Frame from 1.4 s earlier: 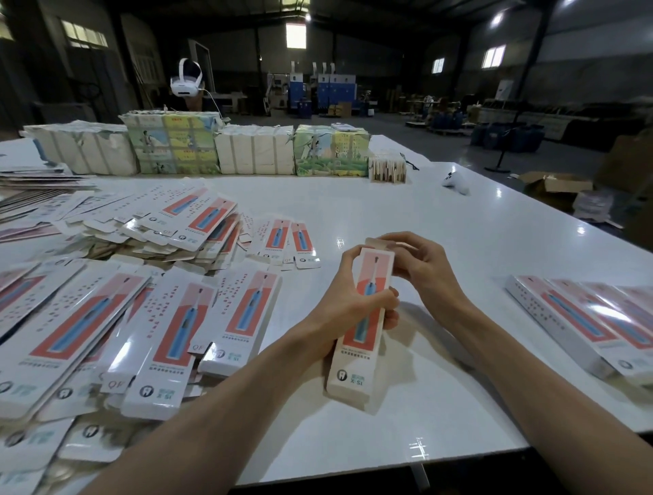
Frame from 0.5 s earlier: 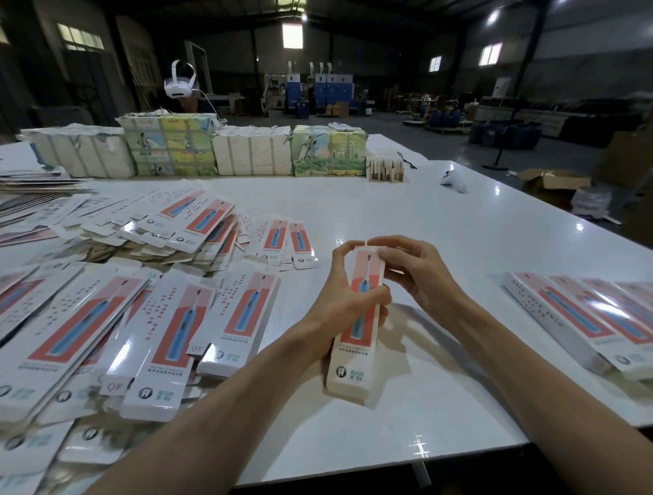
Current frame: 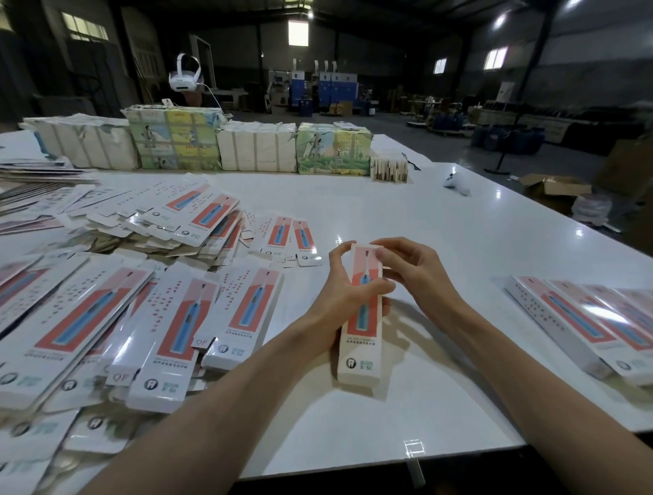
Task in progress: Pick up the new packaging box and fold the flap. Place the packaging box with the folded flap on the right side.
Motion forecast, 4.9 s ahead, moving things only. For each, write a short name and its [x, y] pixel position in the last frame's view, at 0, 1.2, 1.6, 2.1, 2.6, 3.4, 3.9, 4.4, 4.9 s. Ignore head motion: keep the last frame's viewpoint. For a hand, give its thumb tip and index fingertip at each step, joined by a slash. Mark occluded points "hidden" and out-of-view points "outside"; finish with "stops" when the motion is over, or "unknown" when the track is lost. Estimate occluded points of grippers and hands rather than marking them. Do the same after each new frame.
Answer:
white and pink toothbrush box: [362, 314] [580, 330] [572, 323] stops
white and pink toothbrush box: [245, 311] [245, 311] [245, 311] [245, 311] [248, 313] [379, 296] [379, 312] [369, 308] [371, 311]
left hand: [391, 280]/[359, 245] [409, 320]/[418, 324] [398, 313]/[409, 314] [319, 262]/[304, 254] [274, 296]/[240, 256] [371, 260]/[372, 260] [358, 246]/[390, 270] [362, 253]/[386, 276] [360, 250]/[363, 228]
right hand: [380, 250]/[372, 246] [545, 309]/[547, 293] [407, 262]/[408, 262] [405, 273]/[396, 272] [403, 273]/[392, 273] [409, 250]/[402, 240] [381, 257]/[379, 251] [388, 246]/[388, 236] [389, 249]/[394, 238]

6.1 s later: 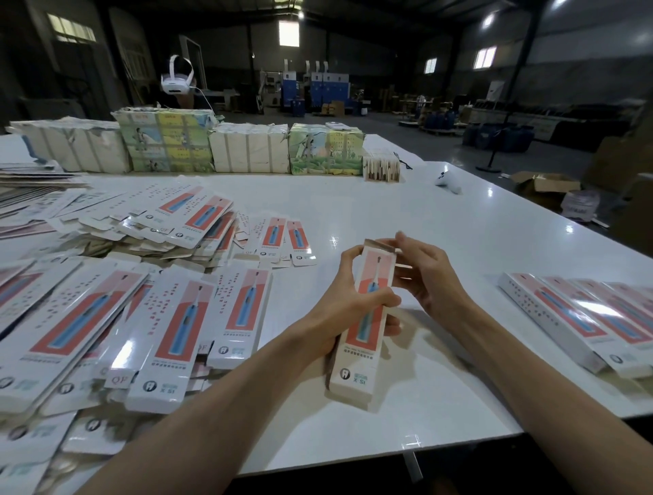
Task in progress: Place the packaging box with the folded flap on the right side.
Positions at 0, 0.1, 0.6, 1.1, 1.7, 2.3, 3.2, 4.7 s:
white and pink toothbrush box: [365, 322] [364, 322] [366, 323] [363, 324] [362, 325] [366, 324] [377, 331] [535, 317]
left hand: [401, 296]/[371, 249] [401, 298]/[372, 247] [403, 300]/[369, 240] [401, 297]/[371, 241] [397, 303]/[371, 243] [400, 299]/[369, 245] [366, 256]/[361, 258] [366, 296]/[382, 299]
right hand: [396, 236]/[374, 243] [391, 242]/[376, 244] [395, 248]/[379, 250] [400, 251]/[383, 254] [384, 256]/[372, 251] [384, 254]/[374, 249] [380, 258]/[375, 263] [507, 303]/[511, 288]

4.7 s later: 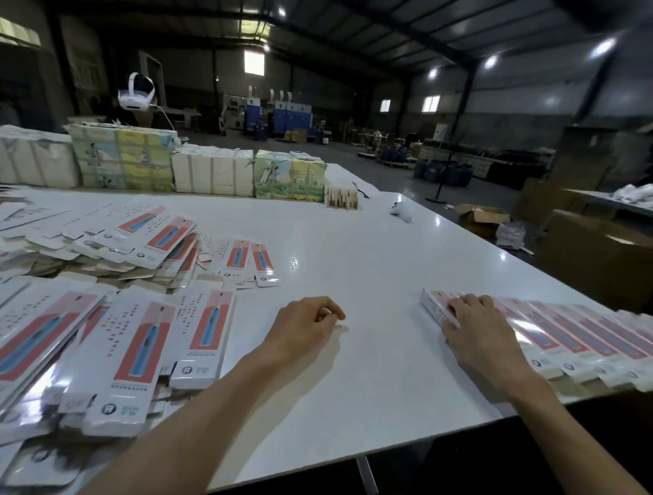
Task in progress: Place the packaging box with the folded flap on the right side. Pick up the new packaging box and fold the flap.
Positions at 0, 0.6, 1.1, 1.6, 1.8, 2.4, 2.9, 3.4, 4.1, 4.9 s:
white and pink toothbrush box: [464, 327] [477, 323] stops
white and pink toothbrush box: [129, 355] [129, 355] [129, 355] [134, 359] [144, 345] [324, 303] [332, 326] [326, 319] [328, 321] [330, 334]
left hand: [327, 314]/[342, 317] [331, 306]/[339, 298] [232, 278]/[227, 277] [155, 337]/[111, 295] [168, 318]/[138, 304] [323, 268]/[330, 280] [315, 273]/[336, 292] [327, 273]/[345, 305] [339, 272]/[320, 257] [359, 319]/[335, 276]
right hand: [448, 319]/[451, 306] [360, 284]/[357, 289] [347, 298]/[340, 300] [346, 299]/[337, 303] [345, 299]/[336, 304] [351, 281]/[347, 282] [337, 279]/[332, 272] [342, 268]/[341, 256] [338, 270]/[341, 259] [352, 267]/[342, 265]

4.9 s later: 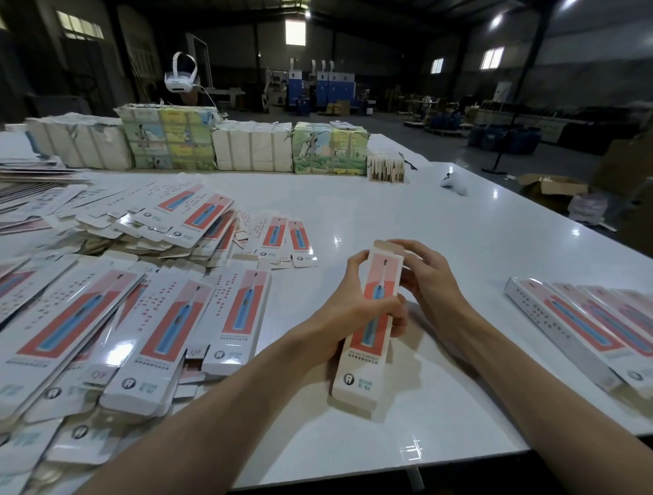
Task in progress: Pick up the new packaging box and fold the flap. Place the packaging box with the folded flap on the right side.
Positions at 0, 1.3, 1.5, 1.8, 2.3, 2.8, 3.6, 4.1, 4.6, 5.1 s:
white and pink toothbrush box: [370, 324] [367, 325] [364, 324] [360, 322] [377, 316] [446, 280] [558, 321] stops
left hand: [405, 307]/[377, 257] [402, 300]/[373, 244] [399, 301]/[369, 245] [393, 298]/[364, 246] [373, 254]/[384, 267] [398, 296]/[405, 296] [400, 317]/[411, 315] [359, 278]/[362, 275] [257, 293]/[235, 285] [265, 299]/[237, 284]
right hand: [397, 247]/[385, 245] [402, 247]/[380, 244] [389, 255]/[379, 246] [383, 256]/[375, 247] [375, 267]/[365, 254] [424, 289]/[428, 247] [475, 294]/[476, 262] [392, 272]/[385, 268] [394, 274]/[381, 272] [394, 275]/[381, 275]

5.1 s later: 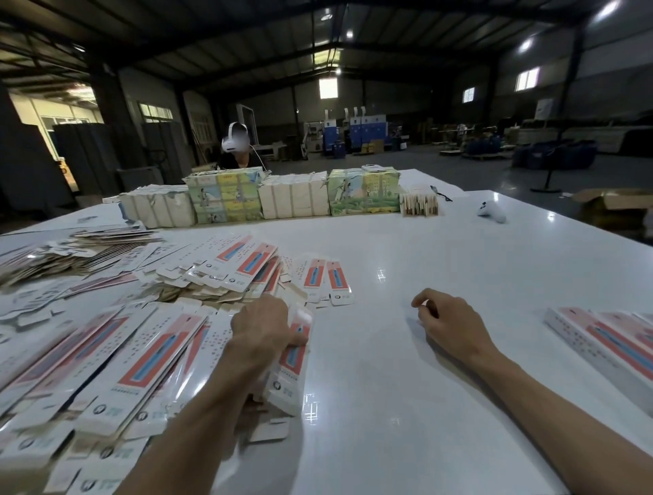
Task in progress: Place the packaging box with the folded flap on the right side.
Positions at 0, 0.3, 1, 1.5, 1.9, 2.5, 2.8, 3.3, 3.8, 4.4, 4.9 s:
white and pink toothbrush box: [288, 354] [346, 325] [398, 348] [397, 348] [386, 341] [394, 336] [391, 342] [401, 357] stops
left hand: [307, 335]/[282, 323] [355, 301]/[352, 303] [376, 285]/[400, 312] [399, 285]/[425, 316] [384, 285]/[414, 310] [413, 290]/[387, 258] [426, 326]/[390, 270] [437, 340]/[404, 287] [436, 341]/[403, 287] [439, 340]/[401, 278] [438, 336]/[405, 279]
right hand: [428, 310]/[415, 309] [425, 306]/[412, 308] [405, 292]/[402, 287] [414, 282]/[407, 285] [399, 289]/[405, 269] [411, 281]/[413, 268] [408, 285]/[401, 280] [425, 286]/[414, 283] stops

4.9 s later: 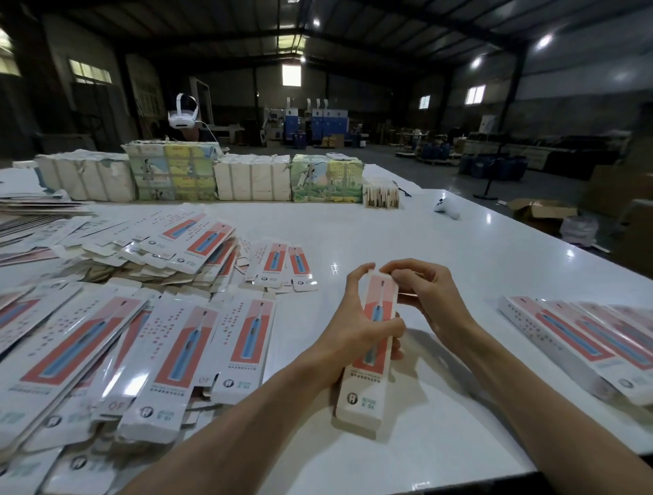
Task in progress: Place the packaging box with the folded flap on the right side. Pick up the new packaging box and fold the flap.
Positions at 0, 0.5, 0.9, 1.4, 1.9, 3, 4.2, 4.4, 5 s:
white and pink toothbrush box: [369, 348] [365, 351] [376, 339] [385, 333] [557, 353] [545, 344] stops
white and pink toothbrush box: [243, 342] [243, 342] [243, 342] [243, 342] [243, 342] [243, 350] [353, 312] [348, 318] [343, 321]
left hand: [405, 323]/[375, 263] [400, 320]/[372, 268] [368, 271]/[384, 291] [355, 259]/[380, 275] [398, 339]/[415, 346] [278, 343]/[239, 318] [360, 290]/[357, 284] [357, 293]/[355, 291] [337, 262]/[359, 291]
right hand: [396, 270]/[381, 272] [385, 274]/[379, 274] [383, 273]/[382, 262] [352, 306]/[365, 278] [524, 330]/[533, 316] [405, 295]/[395, 298] [391, 267]/[386, 256] [355, 264]/[353, 257] [361, 265]/[353, 266]

